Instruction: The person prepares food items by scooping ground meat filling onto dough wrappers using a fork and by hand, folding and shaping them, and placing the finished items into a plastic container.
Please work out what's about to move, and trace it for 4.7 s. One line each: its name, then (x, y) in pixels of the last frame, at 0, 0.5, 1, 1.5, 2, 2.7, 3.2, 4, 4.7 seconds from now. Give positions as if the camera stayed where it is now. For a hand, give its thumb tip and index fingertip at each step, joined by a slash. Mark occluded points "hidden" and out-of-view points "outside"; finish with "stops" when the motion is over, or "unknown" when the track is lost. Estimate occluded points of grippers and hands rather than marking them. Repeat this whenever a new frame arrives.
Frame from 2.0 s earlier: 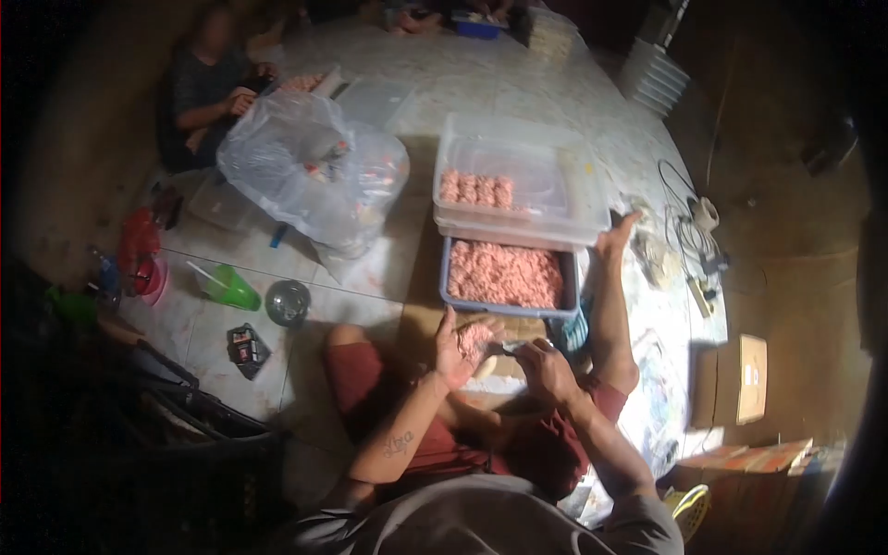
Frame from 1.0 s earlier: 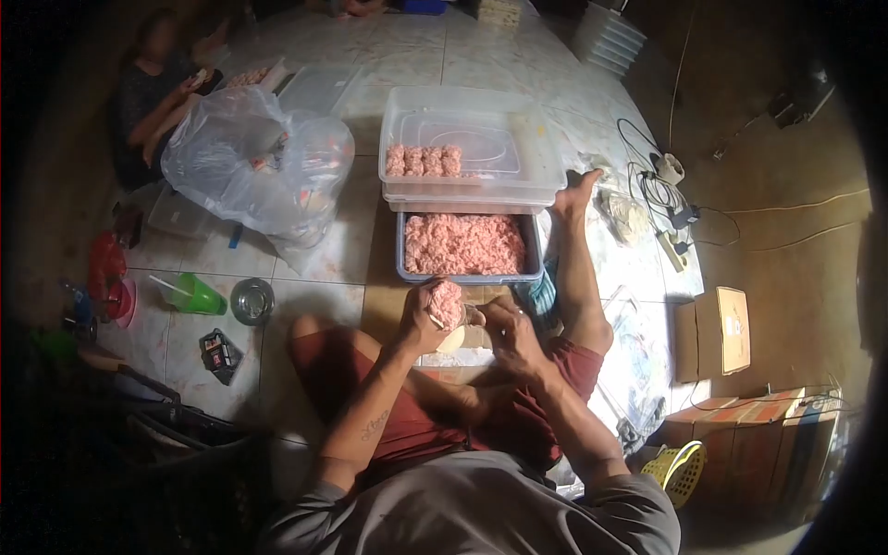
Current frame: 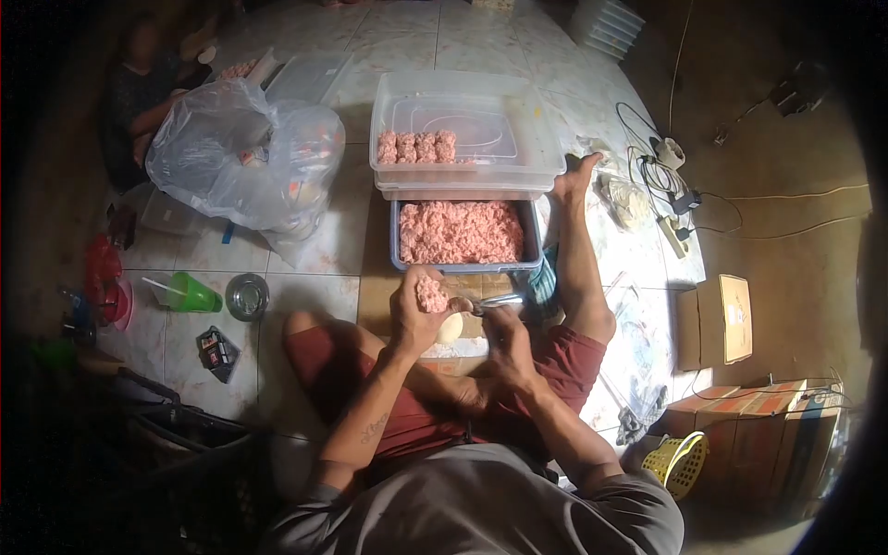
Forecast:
metal fork: (476, 308) (475, 314) (473, 306) (468, 314) (477, 311) (474, 309) (468, 312) (479, 263) (486, 226)
meat-filled dumpling: (431, 294) (433, 304) (434, 305) (440, 301) (437, 308) (448, 300) (451, 301) (467, 214) (467, 155)
left hand: (466, 306)/(440, 278) (471, 315)/(445, 293) (462, 308)/(443, 293) (460, 311)/(445, 297) (469, 315)/(450, 298) (470, 316)/(454, 301) (470, 321)/(458, 300) (435, 285)/(440, 274) (456, 302)/(452, 299)
right hand: (486, 324)/(481, 319) (485, 337)/(478, 324) (497, 326)/(491, 310) (493, 331)/(492, 327) (495, 330)/(494, 326) (502, 327)/(502, 323) (499, 325)/(498, 324) (459, 210)/(461, 197) (456, 142)/(448, 134)

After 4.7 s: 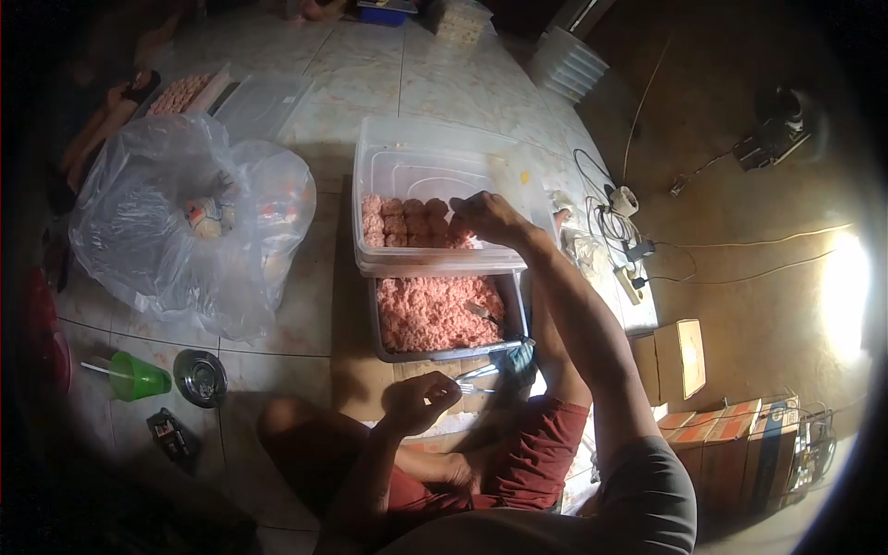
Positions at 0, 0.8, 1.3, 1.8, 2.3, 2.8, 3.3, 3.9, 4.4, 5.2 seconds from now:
metal fork: (481, 312) (491, 316) (508, 300) (519, 321) (524, 346) (499, 377) (489, 395) (473, 408) (503, 398) (502, 396)
meat-filled dumpling: hidden hidden (435, 405) (435, 396) (441, 401) (476, 369) (448, 389) (439, 394) (482, 416) (443, 395)
left hand: (455, 395)/(448, 390) (448, 412)/(440, 400) (440, 407)/(435, 400) (447, 399)/(439, 383) (447, 386)/(451, 378) (432, 348)/(482, 333) (400, 365)/(460, 357) (389, 379)/(444, 372) (455, 394)/(473, 378) (481, 406)/(457, 394)
right hand: (455, 219)/(441, 205) (501, 319)/(501, 315) (513, 292)/(515, 291) (531, 315)/(527, 317) (535, 334)/(528, 336) (511, 388)/(507, 371) (507, 403)/(487, 383) (490, 419)/(475, 403) (491, 408)/(483, 402) (508, 405)/(498, 400)

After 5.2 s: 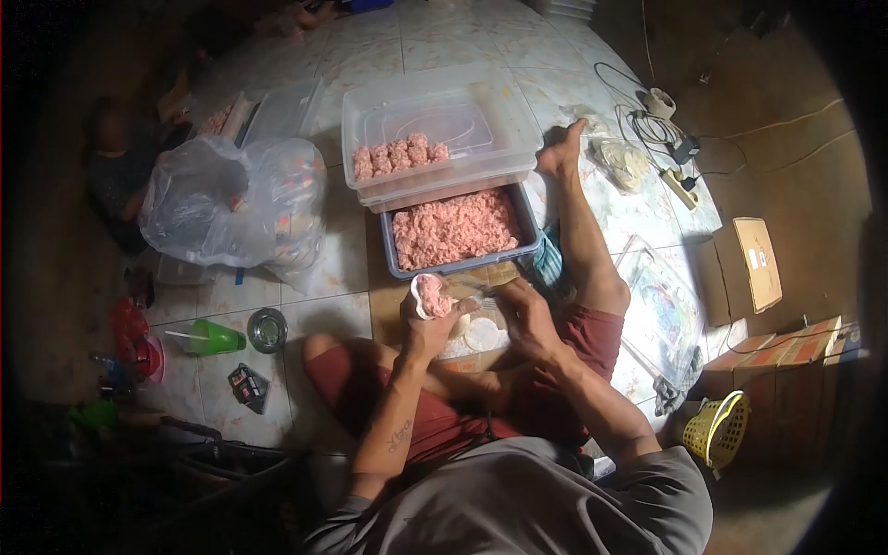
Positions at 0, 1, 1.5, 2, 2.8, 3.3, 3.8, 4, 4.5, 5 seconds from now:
metal fork: (486, 290) (473, 311) (469, 310) (478, 301) (480, 306) (509, 235) (502, 231) stops
meat-filled dumpling: (431, 296) (430, 295) (439, 296) (439, 305) (438, 313) (445, 294) (408, 206) (370, 119) (361, 142) (360, 145)
left hand: (473, 305)/(446, 294) (469, 304)/(438, 283) (478, 307)/(451, 288) (469, 309)/(448, 296) (463, 314)/(455, 303) (472, 307)/(451, 290) (381, 268)/(376, 254) (348, 273)/(357, 274) (342, 272)/(349, 274) (415, 292)/(409, 289)
right hand: (498, 301)/(490, 298) (491, 330)/(484, 322) (486, 334)/(476, 321) (505, 323)/(495, 303) (503, 319)/(507, 316) (518, 251)/(519, 251) (394, 207)/(390, 195) (359, 122)/(362, 112) (354, 129)/(353, 129) (528, 188)/(531, 180)

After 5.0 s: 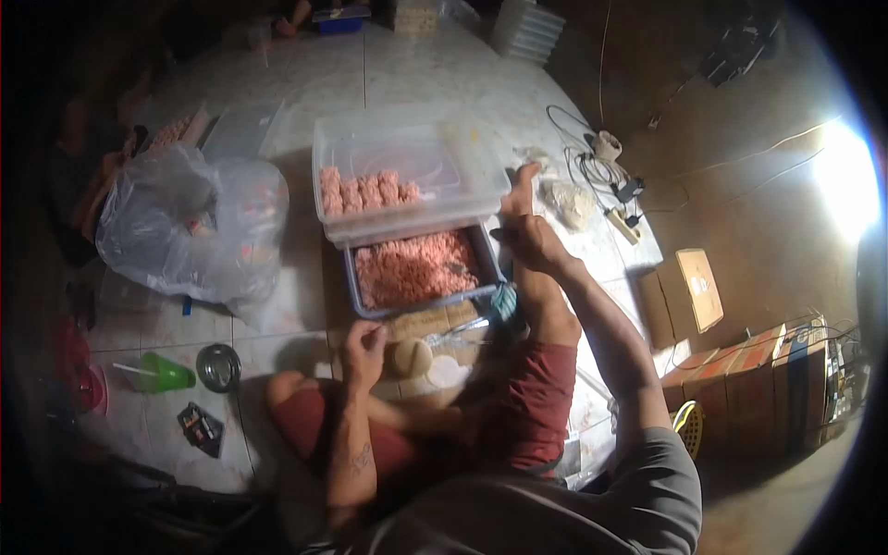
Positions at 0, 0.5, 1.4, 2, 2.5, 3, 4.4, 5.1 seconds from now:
metal fork: (462, 269) (468, 259) (461, 265) (455, 270) (468, 269) (430, 339) (430, 300) (426, 324)
meat-filled dumpling: hidden hidden (398, 353) (414, 352) (412, 347) (400, 333) (408, 298) (399, 324)
left hand: (383, 331)/(377, 328) (413, 363)/(414, 354) (395, 337)/(401, 338) (421, 350)/(417, 341) (402, 326)/(422, 326) (354, 315)/(403, 297) (360, 282)/(410, 270) (355, 314)/(401, 298)
right hand: (499, 232)/(502, 224) (474, 264)/(477, 260) (477, 258)/(473, 255) (465, 262)/(461, 263) (473, 274)/(470, 272) (458, 346)/(445, 338) (453, 322)/(444, 308) (459, 340)/(438, 322)

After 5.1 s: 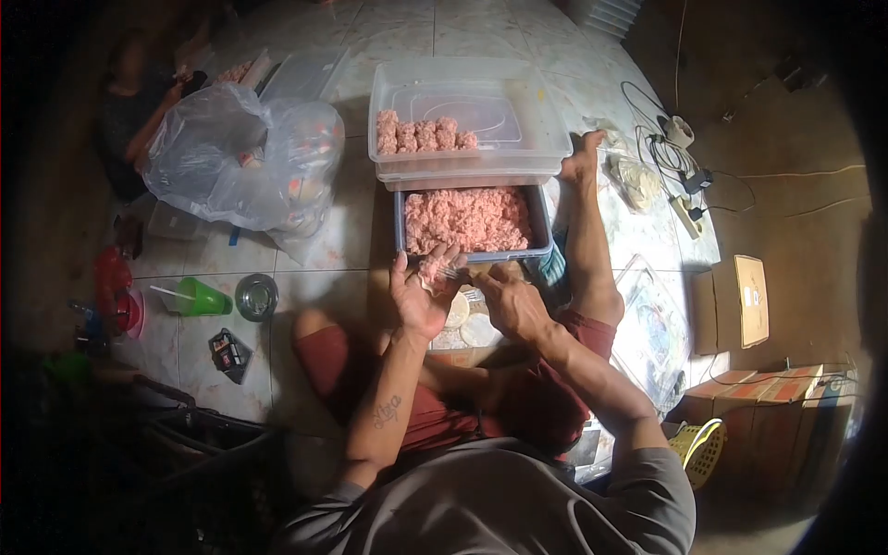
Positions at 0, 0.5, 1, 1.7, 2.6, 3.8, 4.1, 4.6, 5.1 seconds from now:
metal fork: (465, 275) (463, 292) (471, 307) (482, 274) (482, 290) (464, 315) (493, 300) (481, 273) (500, 264)
meat-filled dumpling: (437, 271) (439, 286) (429, 296) (455, 309) (433, 282) (441, 301) (424, 282) (448, 303) (431, 294)
left hand: (394, 255)/(443, 245) (397, 257)/(446, 249) (397, 266)/(446, 264) (430, 278)/(454, 279) (453, 294)/(440, 274) (480, 313)/(453, 289) (460, 291)/(438, 269) (468, 309)/(456, 288) (463, 308)/(446, 298)
right hand: (496, 296)/(477, 275) (487, 317)/(473, 290) (496, 326)/(478, 307) (476, 304)/(477, 299) (496, 306)/(491, 303) (471, 335)/(463, 329) (513, 323)/(509, 312) (506, 294)/(504, 287) (510, 271)/(501, 264)

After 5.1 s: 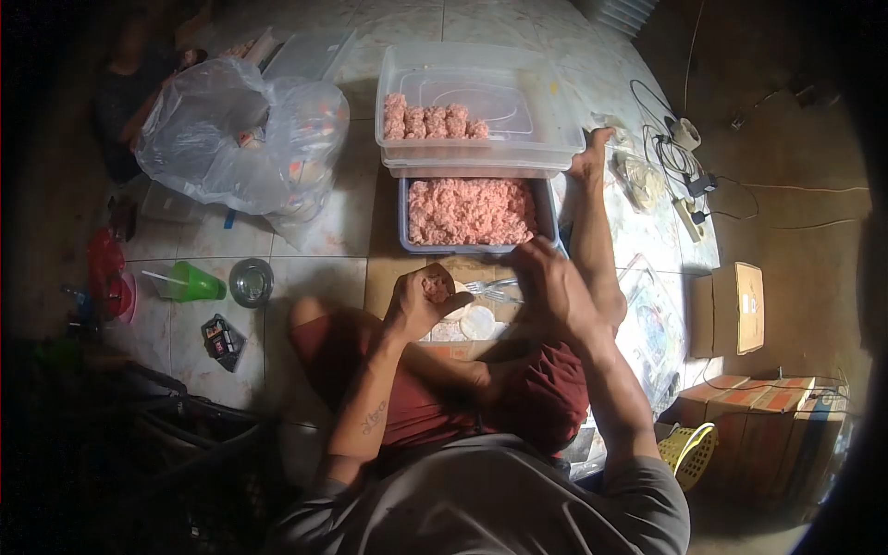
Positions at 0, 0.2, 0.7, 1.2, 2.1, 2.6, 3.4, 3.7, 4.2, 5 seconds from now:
metal fork: (511, 259) (489, 292) (489, 289) (476, 297) (470, 202) (478, 234) (493, 295) (488, 295) (490, 296) (472, 299)
meat-filled dumpling: (436, 287) (452, 291) (443, 292) (447, 294) (440, 317) (442, 306) (444, 287) stops
left hand: (468, 303)/(451, 291) (476, 301)/(462, 286) (477, 308)/(465, 287) (473, 305)/(461, 292) (463, 335)/(459, 308) (462, 285)/(461, 291) (476, 301)/(465, 283) (473, 301)/(457, 289) (473, 306)/(460, 286) (467, 298)/(452, 284)
right hand: (521, 268)/(511, 260) (519, 307)/(508, 295) (510, 311)/(505, 304) (512, 310)/(505, 302) (489, 234)/(488, 219) (510, 317)/(500, 300) (510, 310)/(510, 310) (512, 313)/(511, 314) (506, 310)/(506, 307) (496, 309)/(498, 305)

